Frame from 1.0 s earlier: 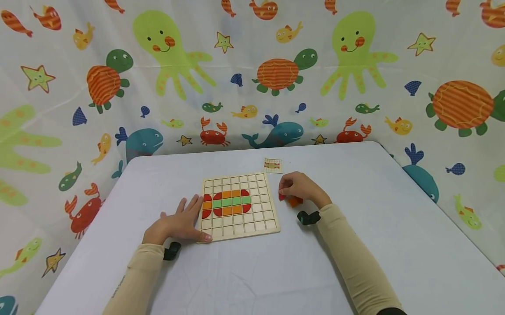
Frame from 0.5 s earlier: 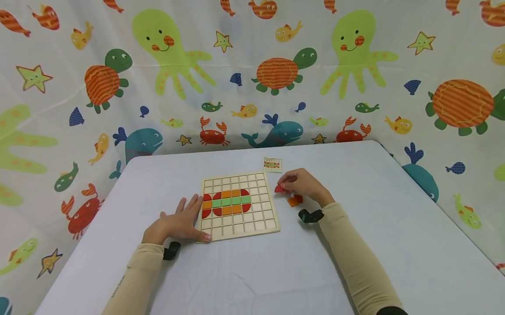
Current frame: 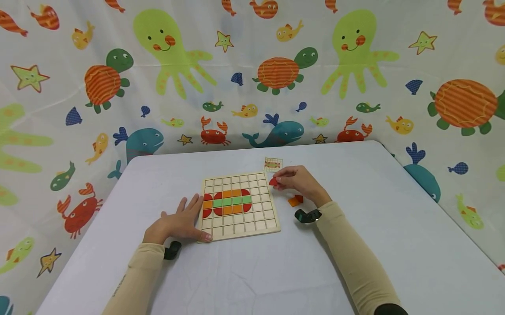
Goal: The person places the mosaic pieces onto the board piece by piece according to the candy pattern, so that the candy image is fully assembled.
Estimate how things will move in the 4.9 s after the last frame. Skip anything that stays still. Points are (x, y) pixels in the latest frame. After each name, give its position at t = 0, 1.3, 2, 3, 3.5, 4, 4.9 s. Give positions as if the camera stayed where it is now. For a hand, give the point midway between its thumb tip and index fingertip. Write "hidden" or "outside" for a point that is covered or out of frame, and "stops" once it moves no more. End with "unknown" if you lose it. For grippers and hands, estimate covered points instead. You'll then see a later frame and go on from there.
red quarter-circle mosaic piece: (273, 182) (255, 189) stops
right hand: (271, 178) (250, 185) (251, 188) (260, 181) (285, 187) (289, 202) (287, 201)

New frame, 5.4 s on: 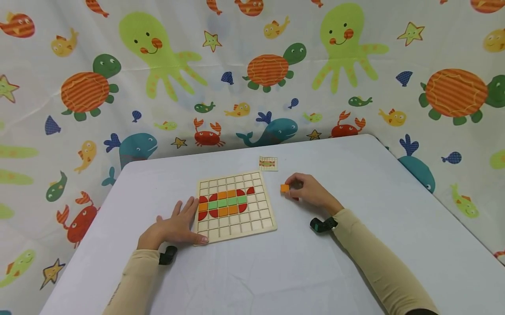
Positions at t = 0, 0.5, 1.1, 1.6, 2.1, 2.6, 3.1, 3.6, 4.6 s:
orange square mosaic piece: (285, 188) (282, 184) (265, 189) (258, 190) (252, 189) (251, 195) stops
right hand: (282, 190) (279, 186) (262, 191) (254, 193) (248, 191) (246, 197) (246, 198) (246, 200) (259, 192)

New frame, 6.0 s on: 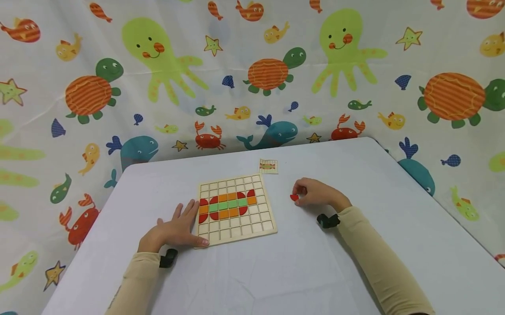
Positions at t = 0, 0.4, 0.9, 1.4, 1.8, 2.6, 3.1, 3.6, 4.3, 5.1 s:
red quarter-circle mosaic piece: (294, 198) (296, 196) (298, 190) (292, 191) (285, 194) (271, 193) (263, 190) (253, 195) (253, 205) (253, 209)
right hand: (290, 200) (292, 198) (292, 195) (286, 192) (279, 192) (268, 189) (259, 187) (248, 191) (248, 203) (248, 207)

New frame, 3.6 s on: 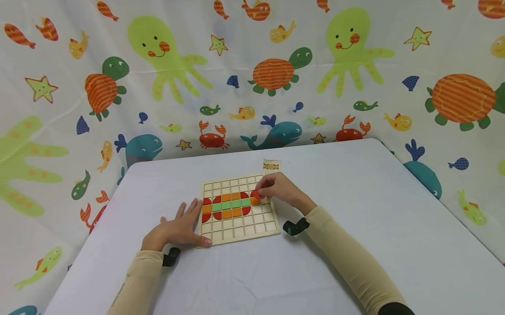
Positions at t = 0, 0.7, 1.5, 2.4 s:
red quarter-circle mosaic piece: (256, 195) (257, 205) (256, 209) (257, 209)
right hand: (252, 192) (252, 203) stops

